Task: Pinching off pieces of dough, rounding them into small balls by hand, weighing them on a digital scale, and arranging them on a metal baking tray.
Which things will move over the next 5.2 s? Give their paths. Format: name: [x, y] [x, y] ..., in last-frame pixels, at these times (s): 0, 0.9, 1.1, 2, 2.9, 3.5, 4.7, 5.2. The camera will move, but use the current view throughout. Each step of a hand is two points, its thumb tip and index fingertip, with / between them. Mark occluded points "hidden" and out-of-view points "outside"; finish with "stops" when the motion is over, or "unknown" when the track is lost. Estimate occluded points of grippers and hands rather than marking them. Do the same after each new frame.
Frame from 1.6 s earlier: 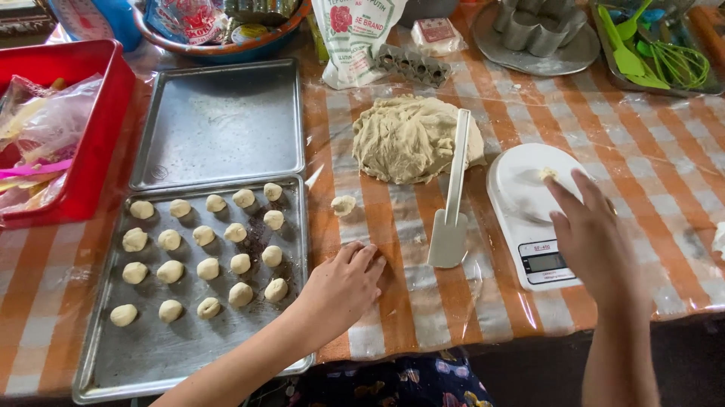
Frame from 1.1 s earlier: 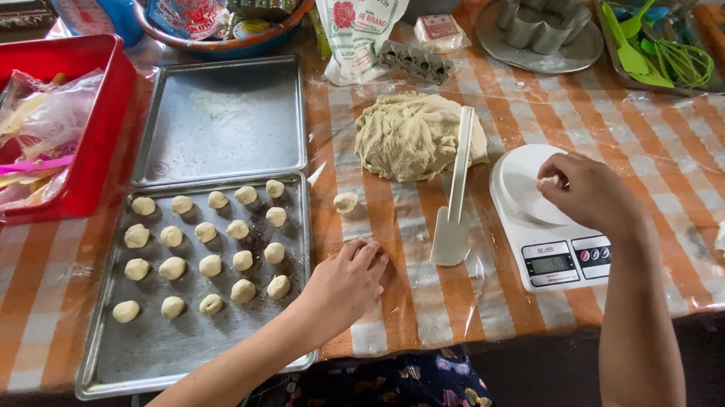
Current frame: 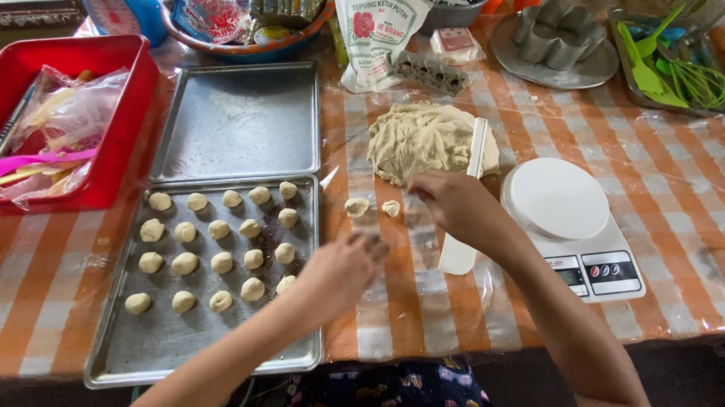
small dough piece: [357, 207] [376, 200] [377, 196] [375, 199] [375, 195] [375, 204] hidden [564, 168]
left hand: [370, 269]/[379, 250] [388, 199]/[387, 191] [387, 195]/[387, 186] [389, 207]/[384, 197] [378, 192]/[382, 186] [387, 210]/[384, 204] [384, 210]/[384, 195] [365, 254]/[371, 233]
right hand: [421, 198]/[408, 197] [386, 207]/[380, 200] [390, 205]/[382, 195] [420, 191]/[419, 177] [393, 213]/[379, 179] [392, 215]/[390, 206] [379, 202]/[366, 188] [560, 175]/[569, 164]

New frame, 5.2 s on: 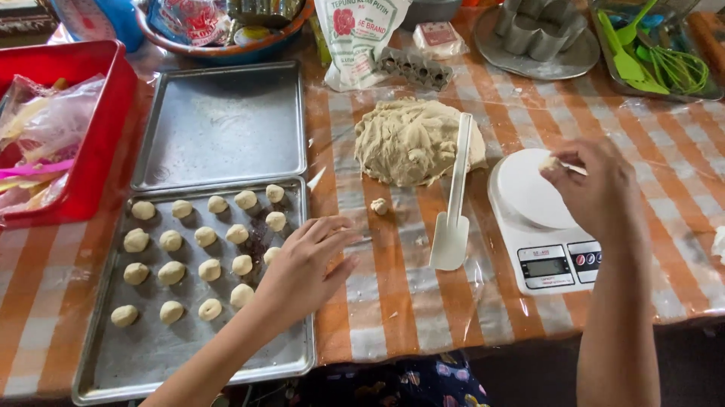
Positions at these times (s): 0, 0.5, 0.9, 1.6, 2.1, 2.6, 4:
small dough piece: [549, 165] [547, 181] stops
left hand: [356, 259]/[361, 237] [356, 263]/[362, 251] [361, 272]/[364, 259] [348, 282]/[355, 268] [351, 282]/[356, 268] [357, 277]/[360, 266] [358, 277]/[360, 263]
right hand: [546, 171]/[555, 160] [580, 192]/[571, 151] [473, 300]/[454, 301] [402, 287]/[405, 291] [405, 285]/[403, 280] [610, 289]/[580, 245] [600, 295]/[581, 259]

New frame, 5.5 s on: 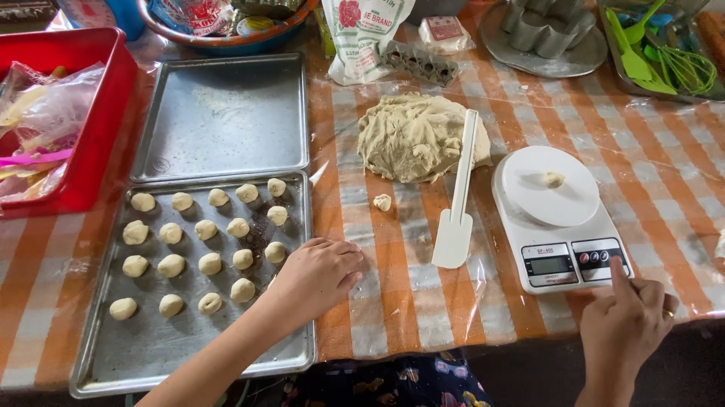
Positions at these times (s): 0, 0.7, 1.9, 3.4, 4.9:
small dough piece: [553, 179] [553, 179] [553, 179] [553, 179] [330, 191]
right hand: [627, 302]/[616, 260] [619, 299]/[611, 258] [630, 311]/[595, 285] [557, 227]/[540, 201] [332, 196]/[331, 194]

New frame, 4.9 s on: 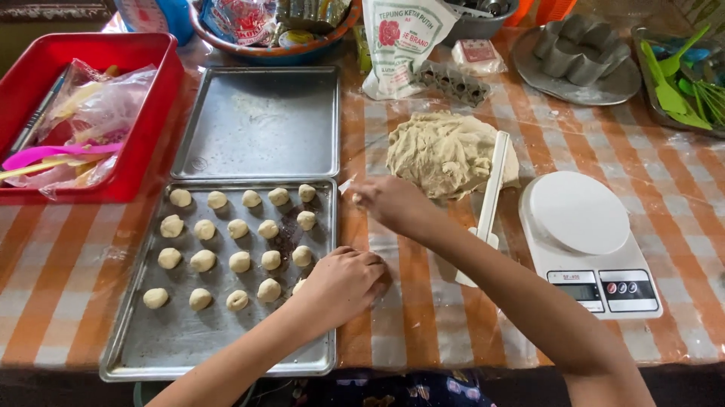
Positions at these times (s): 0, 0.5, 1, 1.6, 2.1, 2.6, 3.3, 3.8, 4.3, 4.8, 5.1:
white plastic spatula: [487, 219] [487, 219] [487, 219] [501, 202] [505, 146] [545, 137] [489, 151] [490, 157] [494, 155] [478, 156] [494, 150]
left hand: [382, 287]/[385, 275] [378, 285]/[383, 274] [383, 282]/[381, 277] [440, 209]/[445, 195] [438, 189]/[444, 177] [428, 205]/[435, 202] [421, 217]/[427, 215] [425, 217]/[423, 212] [416, 217]/[430, 216] [429, 221]/[428, 216] [425, 220]/[436, 204]
right hand: [361, 204]/[359, 202] [394, 214]/[390, 201] [394, 199]/[378, 195] [496, 190]/[508, 169] [485, 165]/[499, 148] [492, 156]/[505, 151] [462, 171]/[453, 165] [456, 174]/[447, 168] [458, 172]/[450, 166] [449, 178]/[440, 171] [466, 172]/[462, 167]

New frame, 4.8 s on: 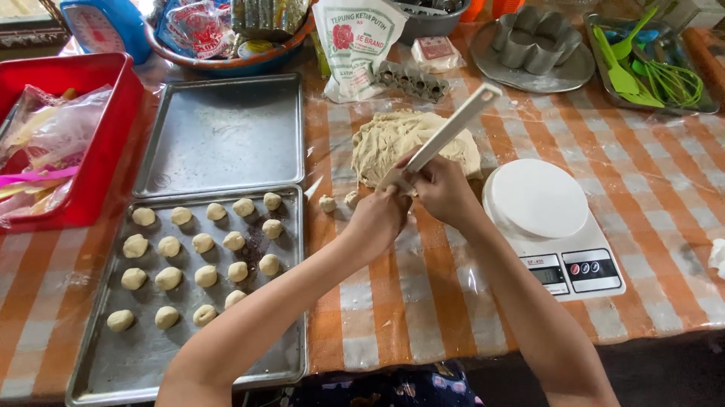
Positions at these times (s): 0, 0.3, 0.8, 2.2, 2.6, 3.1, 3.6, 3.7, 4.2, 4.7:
white plastic spatula: [431, 148] [445, 141] [433, 137] [443, 235] stops
left hand: [399, 217]/[399, 212] [393, 216]/[402, 199] [396, 219]/[397, 213] [364, 271]/[366, 246] [347, 277]/[343, 259] [341, 273]/[342, 252] [338, 271]/[341, 256] [336, 271]/[342, 254] [342, 272]/[341, 256] [343, 278]/[339, 265]
right hand: [406, 172]/[397, 166] [422, 165]/[419, 161] [411, 169]/[408, 167] [520, 190]/[516, 176] [563, 184]/[550, 152] [580, 187]/[559, 186] [442, 314]/[435, 323] [447, 311]/[439, 320] [557, 194]/[538, 168] [473, 191]/[466, 179]

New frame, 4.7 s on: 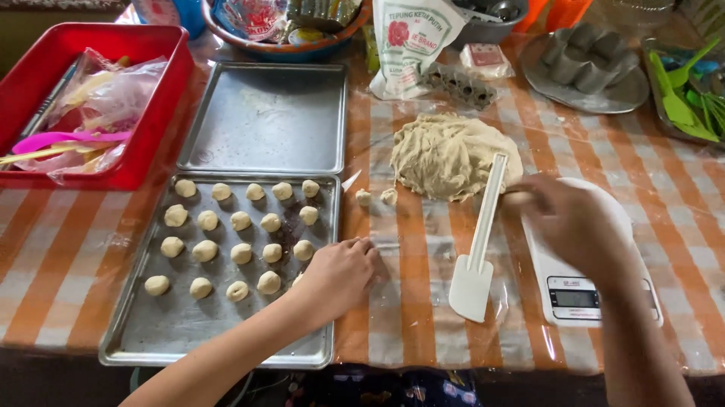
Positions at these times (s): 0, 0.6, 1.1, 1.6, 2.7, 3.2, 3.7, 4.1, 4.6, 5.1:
white plastic spatula: [481, 245] [481, 245] [481, 245] [530, 208] [531, 148] [512, 151] [479, 162] [509, 152] [453, 183] [487, 152]
left hand: [373, 276]/[370, 262] [370, 276]/[371, 257] [363, 253]/[377, 226] [375, 240]/[387, 221] [422, 197]/[435, 198] [429, 218]/[444, 214] [426, 225]/[433, 229] [418, 228]/[423, 232] [418, 229]/[423, 229] [437, 225]/[452, 216]
right hand: [519, 206]/[511, 192] [366, 234]/[362, 225] [467, 198]/[488, 213] [521, 194]/[527, 192] [489, 162]/[490, 162] [484, 170]/[489, 173] [458, 178]/[457, 179] [485, 175]/[488, 175] [453, 187]/[449, 190] [477, 179]/[482, 173]

